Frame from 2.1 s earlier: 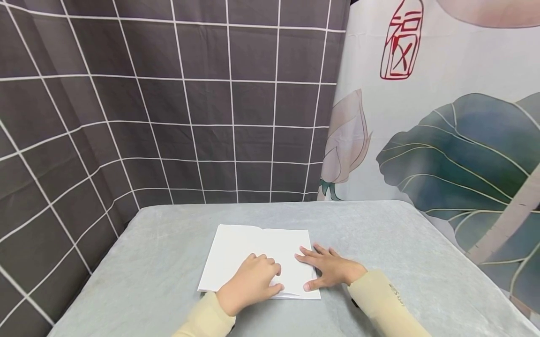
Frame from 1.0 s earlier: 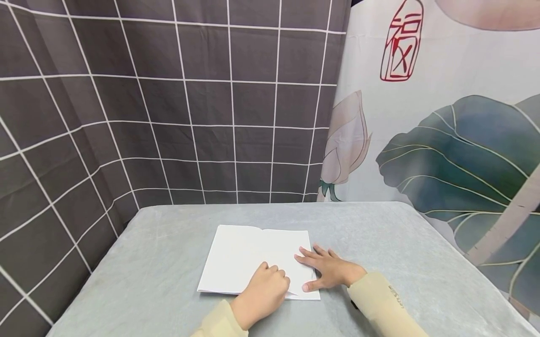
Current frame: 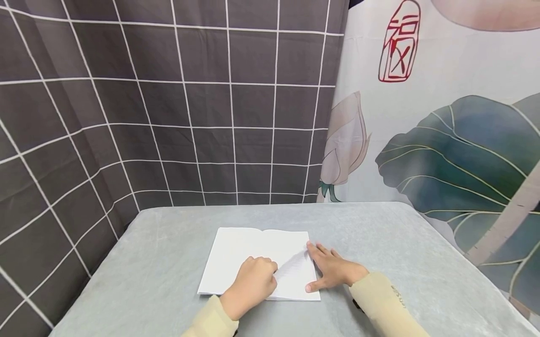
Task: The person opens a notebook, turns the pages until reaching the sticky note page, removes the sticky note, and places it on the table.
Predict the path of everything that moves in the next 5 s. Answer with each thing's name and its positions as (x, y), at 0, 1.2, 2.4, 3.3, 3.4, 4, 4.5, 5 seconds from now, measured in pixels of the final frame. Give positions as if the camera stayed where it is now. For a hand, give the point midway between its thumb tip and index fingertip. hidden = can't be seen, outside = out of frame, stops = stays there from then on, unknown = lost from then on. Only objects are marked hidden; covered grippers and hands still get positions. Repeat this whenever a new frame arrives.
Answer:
left hand: (272, 280) (251, 242) (222, 254) (209, 273) (208, 275) (206, 281) (207, 281) (212, 266)

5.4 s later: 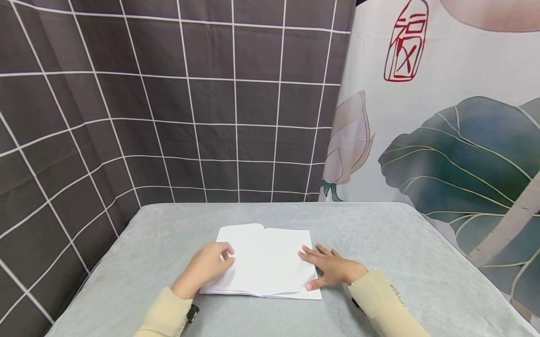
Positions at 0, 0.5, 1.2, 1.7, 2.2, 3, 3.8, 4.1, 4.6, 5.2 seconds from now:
left hand: (236, 260) (273, 274) (293, 289) (291, 289) (290, 289) (284, 279) (268, 244) (261, 238) (247, 238) (233, 245)

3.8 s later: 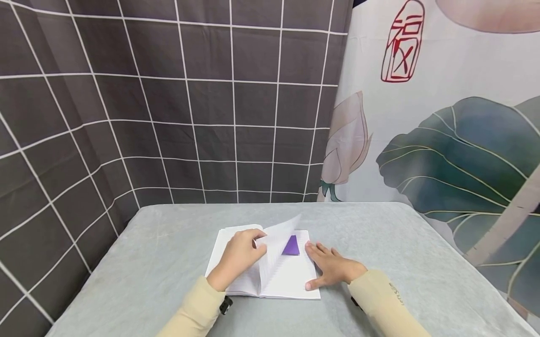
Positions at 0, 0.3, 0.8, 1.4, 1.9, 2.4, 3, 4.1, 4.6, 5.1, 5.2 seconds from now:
purple sticky note: (291, 246) (291, 246) (291, 246) (291, 246) (291, 246) (291, 246) (291, 246) (281, 243) (279, 239) stops
left hand: (267, 244) (260, 238) (246, 239) (232, 245) (218, 258) (210, 273) (206, 283) stops

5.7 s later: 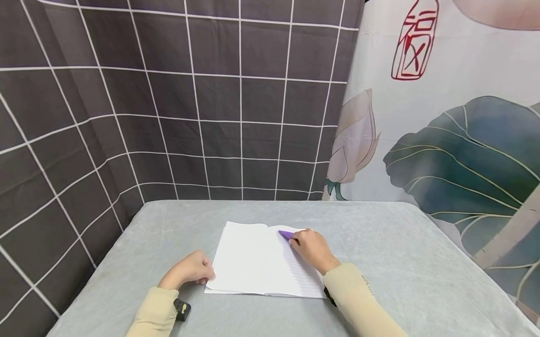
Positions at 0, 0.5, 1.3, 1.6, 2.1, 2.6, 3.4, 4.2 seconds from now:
purple sticky note: (288, 235) (296, 233) (313, 230) (318, 232) (329, 231) (340, 229) (338, 231) (336, 238)
right hand: (296, 244) (302, 238) (323, 236) (327, 237) (339, 235) (349, 234) (350, 238) (344, 251)

